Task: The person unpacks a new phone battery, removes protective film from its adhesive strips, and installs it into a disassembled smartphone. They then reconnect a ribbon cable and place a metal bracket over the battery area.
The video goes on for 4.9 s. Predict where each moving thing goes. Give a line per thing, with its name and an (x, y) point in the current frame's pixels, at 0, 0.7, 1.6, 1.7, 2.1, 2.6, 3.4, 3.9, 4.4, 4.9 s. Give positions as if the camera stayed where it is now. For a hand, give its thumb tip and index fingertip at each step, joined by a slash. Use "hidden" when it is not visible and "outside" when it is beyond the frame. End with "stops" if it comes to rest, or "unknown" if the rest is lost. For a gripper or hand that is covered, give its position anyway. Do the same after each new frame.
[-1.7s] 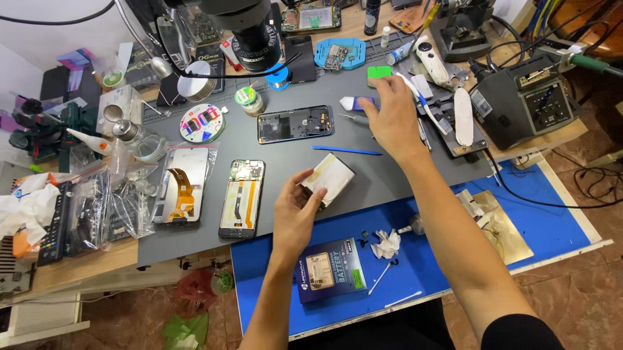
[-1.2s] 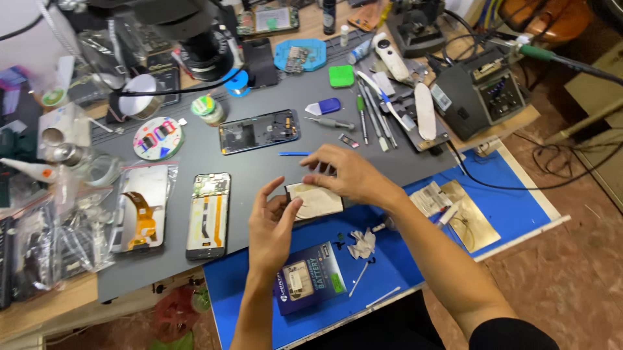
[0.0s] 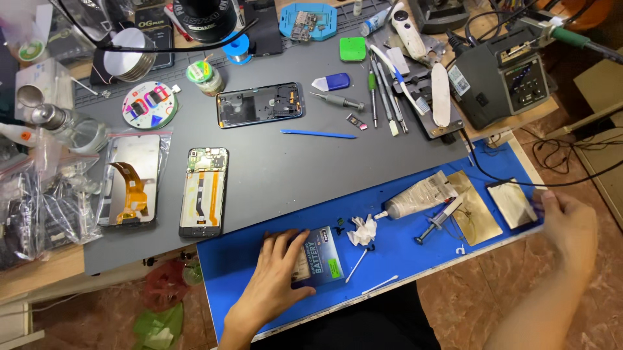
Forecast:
old phone battery with white back and black edges: (512, 204) (512, 204) (512, 204) (512, 204) (512, 204) (512, 204) (518, 201) (524, 235) (463, 199) (472, 201)
blue-purple battery box: (313, 258) (296, 225) (286, 215) (286, 216) (284, 218) (271, 230) (342, 216) (344, 223) (330, 227) (326, 230)
left hand: (312, 295)/(307, 234) (308, 256)/(281, 209) (311, 231)/(251, 184) (311, 230)/(252, 185) (309, 218)/(259, 197) (301, 233)/(249, 213) (379, 238)/(325, 181) (384, 247)/(329, 186) (369, 248)/(312, 192) (365, 249)/(303, 189)
right hand: (550, 195)/(536, 195) (326, 226)/(322, 189) (316, 217)/(301, 204) (309, 227)/(308, 218) (302, 231)/(305, 218) (295, 242)/(299, 238) (506, 212)/(535, 198) (535, 248)/(476, 216) (478, 197)/(425, 182) (478, 200)/(453, 194)

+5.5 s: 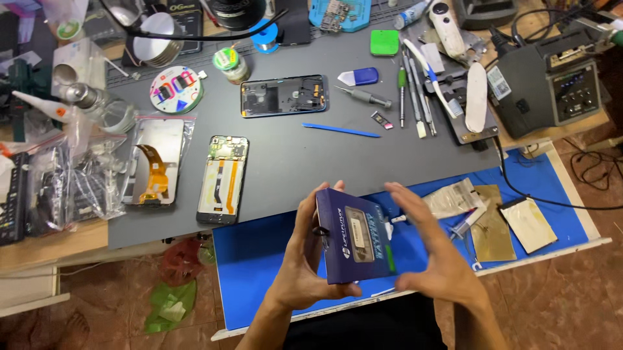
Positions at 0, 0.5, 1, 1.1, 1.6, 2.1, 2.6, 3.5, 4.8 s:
blue-purple battery box: (354, 236) (324, 201) (326, 200) (329, 200) (326, 211) (335, 234) (312, 244) (315, 246) (309, 266)
left hand: (357, 294)/(326, 185) (282, 219)/(292, 211) (290, 213)/(293, 213) (293, 215)/(293, 215) (285, 216)/(297, 212) (301, 244)/(305, 246) (314, 313)/(261, 201) (336, 259)/(314, 217) (330, 310)/(302, 229)
right hand: (396, 286)/(388, 194) (347, 232)/(337, 177) (342, 219)/(333, 186) (341, 220)/(338, 185) (335, 236)/(345, 185) (347, 254)/(348, 212) (321, 306)/(321, 221) (336, 236)/(327, 228) (420, 187)/(423, 162)

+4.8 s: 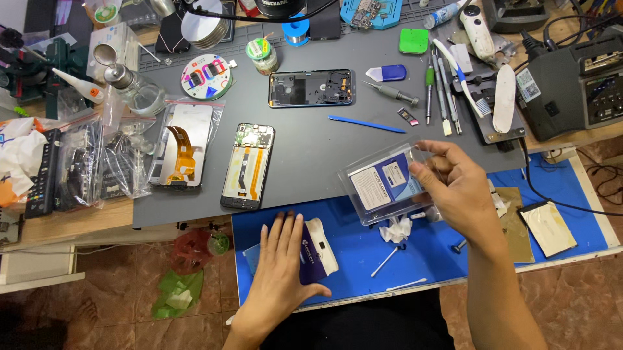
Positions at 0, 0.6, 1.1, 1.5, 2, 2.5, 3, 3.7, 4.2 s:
blue-purple battery box: (310, 253) (267, 276) stops
clear plastic tray with white cards: (384, 183) (313, 175) (322, 178) (289, 187) (302, 182) (299, 186) (300, 189) (304, 199) (344, 237)
clear plastic lid: (384, 183) (311, 173) (322, 162) (346, 150) stops
new phone battery with white and blue label: hidden (315, 185) (320, 174) (286, 185) (361, 161) (345, 149) stops
clear plastic sleeve with logo: hidden (311, 179) (314, 174) (282, 183) (358, 159) (344, 148) stops
pink adhesive strip sheet: hidden (297, 164) (298, 163) (259, 176) (299, 188) (295, 189) (309, 184) (319, 205) (363, 144)
left hand: (332, 296)/(301, 217) (307, 208)/(299, 173) (289, 187)/(299, 163) (276, 203)/(271, 178) (300, 199)/(291, 171) (294, 202)/(282, 180) (304, 206)/(299, 190) (303, 217)/(294, 197) (338, 244)/(323, 208)
right hand: (413, 167)/(415, 144) (327, 228)/(336, 167) (334, 192)/(350, 146) (343, 204)/(349, 159) (349, 181)/(335, 166) (388, 140)/(389, 124) (319, 196)/(319, 163) (318, 212)/(320, 182) (346, 161)/(363, 122)

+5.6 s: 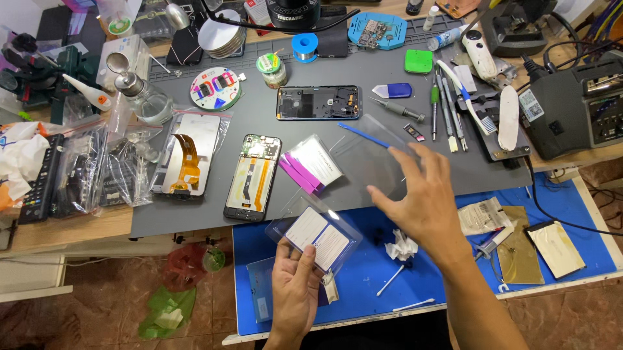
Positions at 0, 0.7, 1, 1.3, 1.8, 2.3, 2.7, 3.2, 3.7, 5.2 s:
clear plastic tray with white cards: (315, 233) (337, 229) (388, 269) (391, 273) stops
clear plastic lid: (370, 157) (328, 218) (384, 265) (389, 272) stops
new phone battery with white and blue label: (315, 162) (315, 162) (315, 162) (315, 162) (319, 163) (325, 141) (346, 165) (314, 168) (359, 184) (333, 186)
clear plastic sleeve with logo: (314, 160) (314, 160) (314, 160) (314, 160) (318, 161) (320, 139) (344, 154) (432, 128) (368, 278) (368, 278)
left hand: (308, 249)/(298, 229) (341, 250)/(326, 225) (277, 242)/(269, 226) (297, 229)/(297, 216) (307, 148)/(302, 143) (283, 116)/(291, 114) (294, 158)/(336, 141) (306, 185)/(305, 161) (327, 184)/(303, 144) (330, 199)/(328, 179)
right hand: (372, 190)/(392, 149) (361, 225)/(359, 201) (394, 245)/(382, 232) (325, 202)/(336, 176) (334, 167)/(341, 161) (359, 138)/(357, 137) (327, 117)/(340, 120) (474, 91)/(481, 87) (371, 180)/(364, 169) (348, 174)/(348, 170)

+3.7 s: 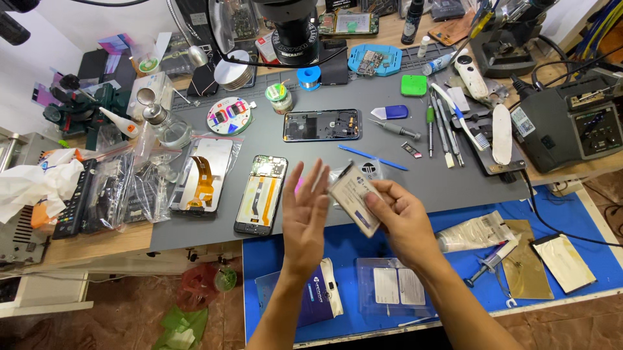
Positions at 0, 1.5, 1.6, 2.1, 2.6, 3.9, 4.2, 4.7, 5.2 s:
new phone battery with white and blue label: (358, 198) (332, 200) (334, 195) (328, 195) (365, 177) (372, 176) stops
pink adhesive strip sheet: (301, 183) (301, 183) (301, 183) (301, 183) (301, 183) (304, 182) (314, 175) (349, 176) (354, 172)
grey metal blade tool: (443, 133) (443, 133) (443, 133) (443, 133) (443, 133) (443, 133) (442, 116) (464, 170) (404, 229)
left hand: (326, 197)/(303, 161) (330, 212)/(328, 194) (331, 212)/(330, 192) (325, 202)/(322, 188) (235, 193)/(235, 186) (285, 167)/(308, 154) (311, 164)/(324, 146) (333, 179)/(331, 170) (338, 187)/(337, 179)
right hand: (368, 194)/(362, 184) (346, 188)/(346, 184) (348, 196)/(349, 194) (335, 210)/(337, 185) (365, 172)/(366, 161) (441, 138)/(449, 136) (448, 141)/(464, 146) (439, 176)/(435, 165) (363, 200)/(369, 194)

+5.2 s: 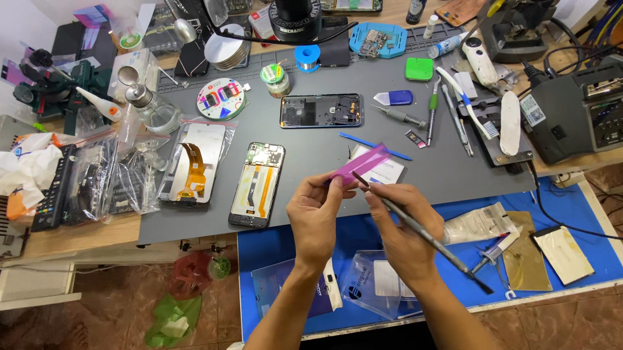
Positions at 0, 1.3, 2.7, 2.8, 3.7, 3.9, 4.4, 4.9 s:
pink adhesive strip sheet: (360, 164) (358, 158) (348, 160) (347, 160) (350, 171) (365, 179) (348, 182) (352, 195)
grey metal blade tool: (421, 231) (392, 243) (384, 237) (385, 237) (395, 211) (431, 156) (463, 206) (419, 224)
left hand: (341, 179)/(341, 170) (346, 189)/(344, 184) (339, 189)/(336, 187) (339, 190)/(336, 187) (347, 200)/(346, 197) (355, 204)/(352, 201) (342, 195)/(343, 186) (346, 195)/(349, 191)
right hand: (369, 194)/(376, 188) (356, 195)/(362, 197) (349, 190)/(353, 196) (349, 190)/(354, 196) (358, 167)/(364, 169) (398, 118)/(402, 124) (397, 170)/(384, 167) (361, 186)/(360, 193)

